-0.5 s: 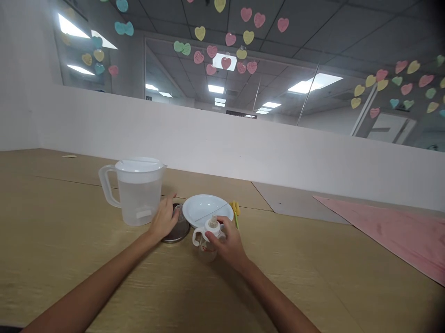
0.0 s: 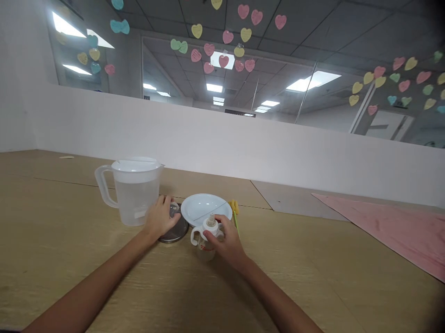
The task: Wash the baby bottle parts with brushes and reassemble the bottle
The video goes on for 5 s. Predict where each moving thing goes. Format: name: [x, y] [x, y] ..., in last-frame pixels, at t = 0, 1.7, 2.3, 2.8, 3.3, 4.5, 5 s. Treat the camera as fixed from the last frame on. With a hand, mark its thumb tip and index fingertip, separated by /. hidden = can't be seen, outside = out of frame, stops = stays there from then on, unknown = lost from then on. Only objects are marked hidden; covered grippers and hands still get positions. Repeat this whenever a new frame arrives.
clear dome bottle cap: [174, 210] [213, 221] [213, 222] [213, 222] [214, 223] [216, 223] [218, 222]
left hand: [176, 211]/[173, 202] [203, 234]/[206, 214] [204, 230]/[208, 213] [204, 230]/[209, 219] [204, 231]/[208, 220] [213, 246]/[213, 226] [213, 251]/[216, 227]

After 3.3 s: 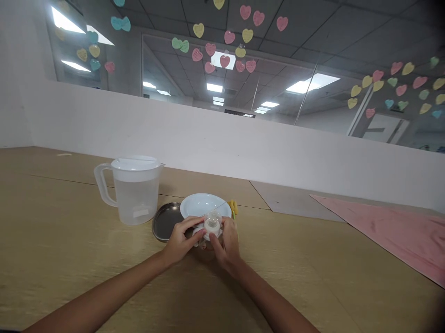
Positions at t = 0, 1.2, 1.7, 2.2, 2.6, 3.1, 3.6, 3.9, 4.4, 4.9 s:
clear dome bottle cap: [213, 222] [215, 222] [218, 221] [217, 224] [224, 217] [238, 215] [221, 214] hidden hidden hidden
left hand: [204, 230]/[207, 219] [213, 245]/[213, 225] [213, 250]/[216, 226] [212, 250]/[212, 229] [212, 248]/[215, 225] stops
right hand: [212, 232]/[215, 224] [212, 228]/[218, 210] [213, 225]/[218, 210] [211, 232]/[218, 212] [221, 226]/[228, 207] [237, 220]/[244, 203] [221, 220]/[220, 205] [221, 223]/[217, 205] [221, 218]/[219, 207] [223, 219]/[218, 209]

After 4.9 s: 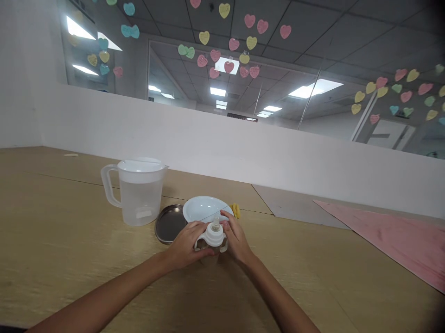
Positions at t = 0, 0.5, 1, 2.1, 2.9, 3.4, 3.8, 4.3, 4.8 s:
white screw collar with nipple: [216, 229] [216, 228] [216, 229] [231, 218] [237, 216] [228, 218] [226, 217] [231, 214] [232, 215]
left hand: [215, 253]/[216, 228] [215, 251]/[215, 225] [214, 251]/[210, 218] [214, 249]/[213, 221] [214, 249]/[214, 223] stops
right hand: [226, 222]/[221, 212] [211, 236]/[215, 223] [231, 219]/[227, 212] [225, 223]/[231, 209] [230, 217]/[241, 210] [222, 222]/[229, 212] [222, 220]/[226, 211] [228, 217]/[232, 210] [229, 218]/[235, 216]

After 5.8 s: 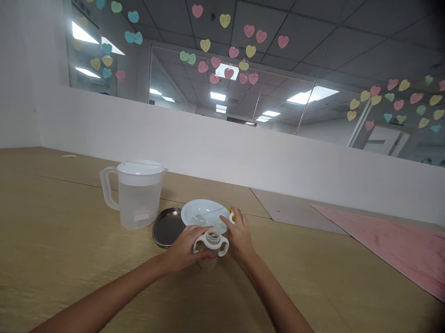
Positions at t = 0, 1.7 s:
white screw collar with nipple: [227, 220] [213, 223]
translucent plastic pitcher: [139, 194] [152, 188]
left hand: [212, 255]/[214, 229] [164, 198]/[136, 178]

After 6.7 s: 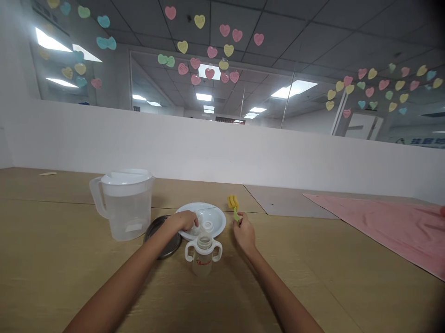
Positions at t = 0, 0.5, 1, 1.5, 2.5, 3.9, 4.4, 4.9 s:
yellow sponge brush with green handle: [234, 204] [233, 204] [231, 204] [232, 203] [219, 192] [208, 199] [200, 209] [201, 207]
right hand: [237, 221]/[237, 214] [236, 221]/[236, 215] [236, 221]/[235, 216] [236, 220]/[235, 215] [233, 219]/[227, 211] [226, 224]/[219, 217] [222, 229]/[214, 223] [223, 229]/[215, 221]

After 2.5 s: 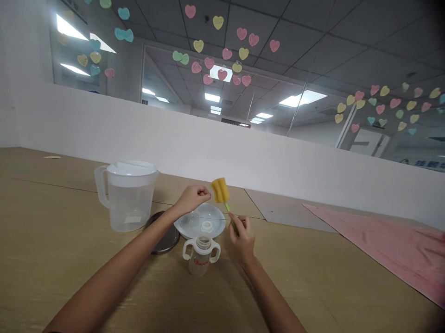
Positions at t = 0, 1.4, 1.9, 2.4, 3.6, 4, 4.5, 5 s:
yellow sponge brush with green handle: [222, 193] [210, 199] [202, 208] [203, 206] [205, 204] [210, 200] [222, 192] [221, 193]
clear straw with disc and white weight: [208, 194] [206, 187] [204, 189] [203, 187] [201, 188] [202, 186] [175, 201] [153, 230]
left hand: [210, 196]/[209, 200] [209, 186]/[210, 185] [209, 185]/[209, 184] [208, 183]/[210, 186] [206, 178]/[207, 184] [208, 179]/[205, 178] [178, 197]/[182, 196] [174, 216]/[171, 215]
right hand: [234, 223]/[229, 213] [227, 226]/[220, 218] [222, 231]/[214, 224] [223, 231]/[216, 222] [223, 231]/[217, 221] [225, 227]/[222, 219] [236, 221]/[232, 217] [235, 221]/[231, 218]

